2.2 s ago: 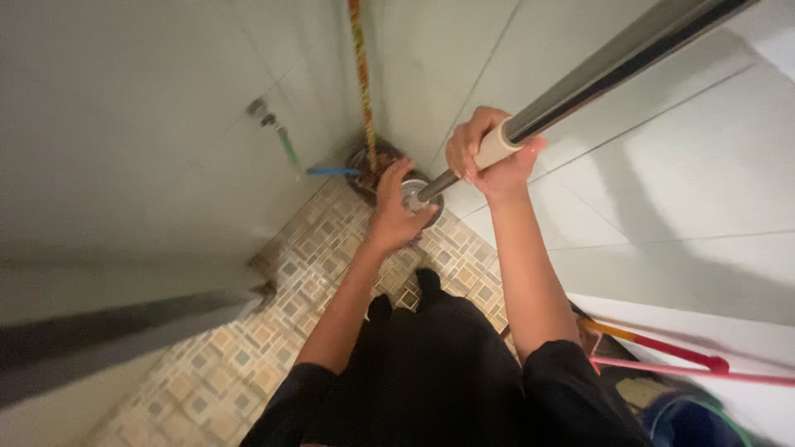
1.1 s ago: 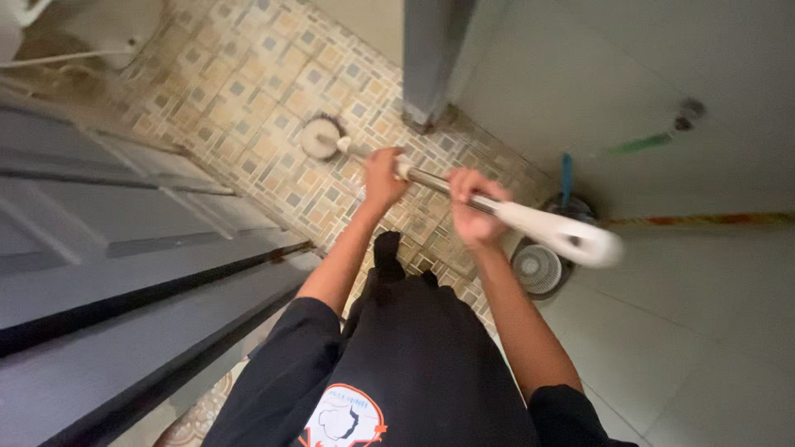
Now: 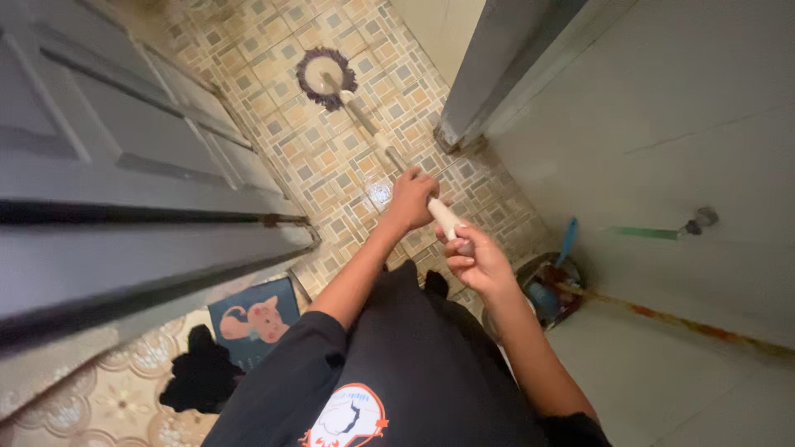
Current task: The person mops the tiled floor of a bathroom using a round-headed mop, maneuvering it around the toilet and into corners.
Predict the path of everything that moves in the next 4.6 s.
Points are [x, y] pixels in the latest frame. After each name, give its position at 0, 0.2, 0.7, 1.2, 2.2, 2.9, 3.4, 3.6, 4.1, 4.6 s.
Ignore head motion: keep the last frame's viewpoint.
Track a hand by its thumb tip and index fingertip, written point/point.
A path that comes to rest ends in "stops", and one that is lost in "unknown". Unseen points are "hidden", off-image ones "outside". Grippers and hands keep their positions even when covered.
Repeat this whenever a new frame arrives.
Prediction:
spin mop with round purple head and metal handle: [381, 142] [389, 158] [398, 161] [343, 113] [269, 70] [308, 20] outside outside outside outside
left hand: [445, 205]/[431, 196] [444, 207]/[435, 198] [458, 203]/[453, 195] [413, 174]/[412, 160] [329, 145]/[318, 122] [358, 105]/[358, 78] [386, 29]/[382, 15] [412, 10]/outside [344, 15]/outside outside
right hand: [460, 230]/[447, 217] [451, 240]/[445, 210] [480, 219]/[476, 198] [421, 177]/[424, 160] [307, 152]/[313, 138] [359, 98]/[353, 101] [388, 24]/[385, 15] outside/[402, 2] [345, 7]/[344, 12] outside

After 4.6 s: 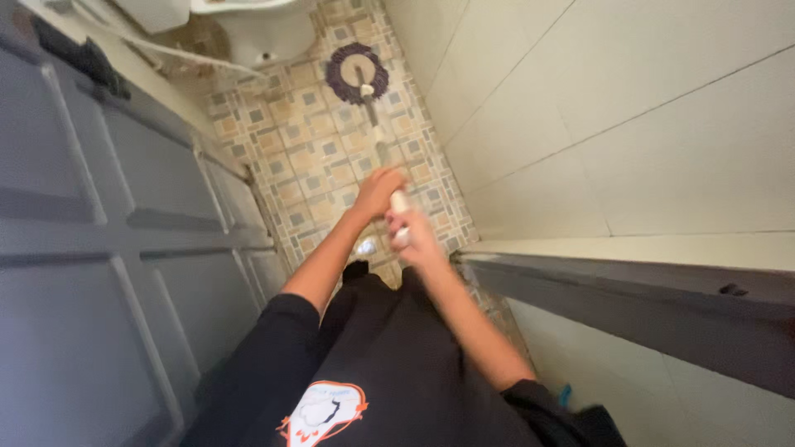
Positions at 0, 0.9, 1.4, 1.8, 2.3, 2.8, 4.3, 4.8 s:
spin mop with round purple head and metal handle: [378, 134] [380, 89] [398, 75] [453, 37] [462, 16] outside [431, 0] [474, 70]
left hand: [402, 201]/[406, 184] [419, 165]/[422, 147] [419, 154]/[424, 136] [496, 96]/[492, 86] [506, 81]/[507, 71] [421, 62]/[425, 43] [466, 66]/[463, 56] [510, 134]/[504, 127]
right hand: [396, 222]/[394, 215] [439, 164]/[423, 165] [427, 158]/[417, 160] [514, 82]/[498, 83] [543, 63]/[521, 67] [438, 35]/[432, 39] [488, 42]/[480, 48] [547, 119]/[523, 123]

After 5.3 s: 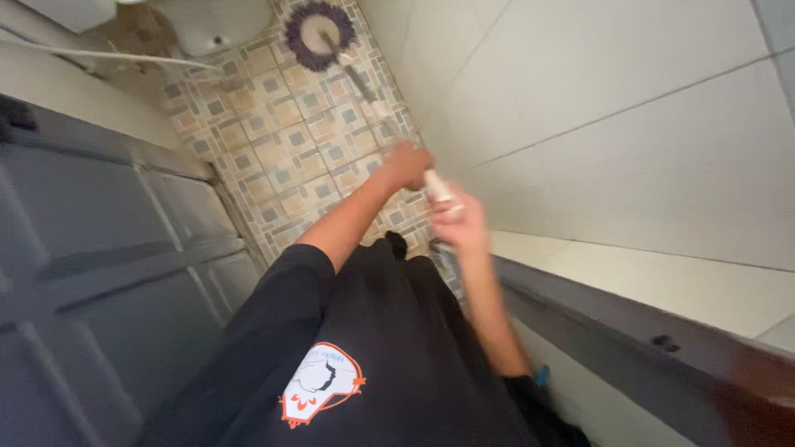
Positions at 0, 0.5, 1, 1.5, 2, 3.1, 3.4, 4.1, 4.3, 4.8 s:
spin mop with round purple head and metal handle: [380, 110] [320, 85] [353, 101] [418, 157] [431, 205] [353, 226] [346, 265] [343, 278] [350, 270] [393, 314]
left hand: [419, 180]/[424, 173] [352, 160]/[350, 153] [393, 163]/[386, 159] [459, 207]/[460, 196] [476, 254]/[471, 248] [391, 289]/[392, 279] [406, 309]/[396, 307] [392, 320]/[383, 313] [381, 325]/[381, 319] [425, 344]/[420, 337]
right hand: [451, 181]/[431, 180] [349, 176]/[348, 171] [395, 171]/[392, 165] [507, 205]/[477, 203] [509, 268]/[489, 266] [408, 307]/[396, 300] [411, 346]/[400, 331] [395, 346]/[386, 332] [395, 349]/[389, 336] [444, 386]/[434, 373]

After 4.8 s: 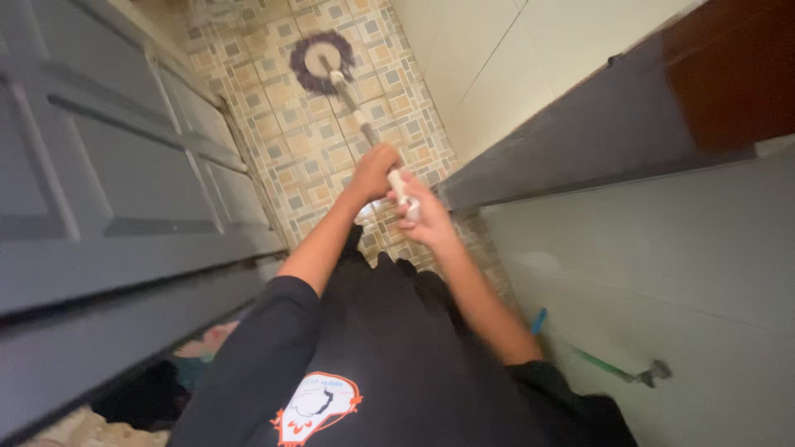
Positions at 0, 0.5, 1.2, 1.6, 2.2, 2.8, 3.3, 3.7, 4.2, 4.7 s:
spin mop with round purple head and metal handle: [360, 118] [361, 137] [268, 71] [277, 51] [281, 53] [331, 140] [338, 190] [288, 167] [230, 149] [231, 155]
left hand: [397, 178]/[392, 169] [422, 182]/[413, 176] [322, 133]/[307, 129] [341, 120]/[333, 115] [341, 122]/[334, 115] [388, 191]/[385, 186] [387, 242]/[390, 231] [356, 213]/[347, 209] [310, 198]/[307, 190] [300, 218]/[300, 211]
right hand: [407, 185]/[399, 179] [432, 193]/[416, 191] [305, 152]/[304, 146] [339, 120]/[334, 117] [350, 125]/[342, 128] [404, 201]/[390, 202] [398, 269]/[396, 267] [351, 237]/[343, 234] [291, 207]/[279, 206] [283, 238]/[279, 231]

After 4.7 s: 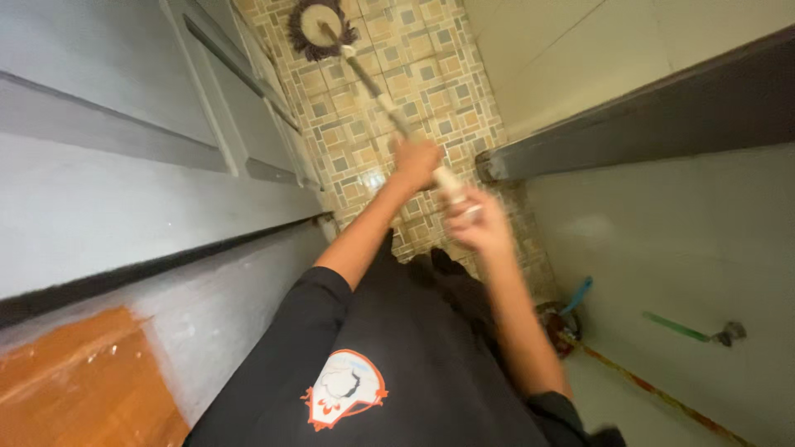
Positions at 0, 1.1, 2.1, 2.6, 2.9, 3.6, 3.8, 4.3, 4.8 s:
spin mop with round purple head and metal handle: [386, 103] [474, 196] [535, 184] [478, 150] [508, 161] [570, 190] [545, 169] [544, 100] [497, 16]
left hand: [431, 175]/[430, 168] [492, 255]/[502, 235] [562, 236]/[553, 226] [491, 210]/[494, 203] [533, 216]/[530, 209] [583, 228]/[580, 220] [543, 228]/[549, 217] [561, 162]/[557, 151] [521, 96]/[512, 88]
right hand: [462, 190]/[445, 184] [520, 283]/[508, 274] [630, 269]/[629, 251] [530, 244]/[531, 227] [554, 248]/[549, 229] [628, 271]/[628, 253] [586, 258]/[589, 246] [581, 182]/[584, 170] [540, 101]/[538, 91]

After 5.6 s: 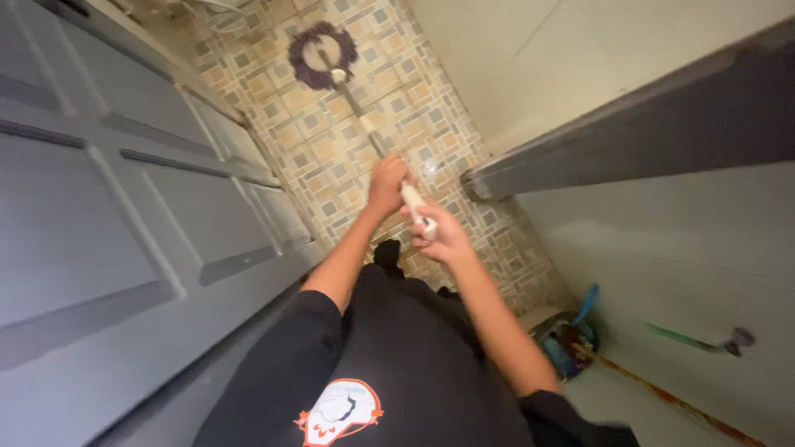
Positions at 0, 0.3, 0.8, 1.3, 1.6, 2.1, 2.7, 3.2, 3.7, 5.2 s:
spin mop with round purple head and metal handle: [366, 124] [422, 162] [473, 235] [463, 251] [439, 249] [393, 230] [370, 234] [379, 248] [412, 324] [376, 381]
left hand: [413, 182]/[406, 182] [474, 215]/[473, 208] [514, 264]/[503, 260] [501, 289]/[497, 280] [493, 296]/[491, 286] [435, 290]/[437, 272] [406, 304]/[409, 288] [411, 299]/[412, 293] [452, 362]/[448, 356] [390, 435]/[390, 430]
right hand: [421, 209]/[413, 198] [524, 239]/[495, 234] [539, 310]/[518, 298] [524, 328]/[504, 309] [528, 340]/[501, 319] [452, 319]/[440, 305] [423, 328]/[411, 318] [419, 342]/[412, 314] [465, 421]/[453, 388] outside

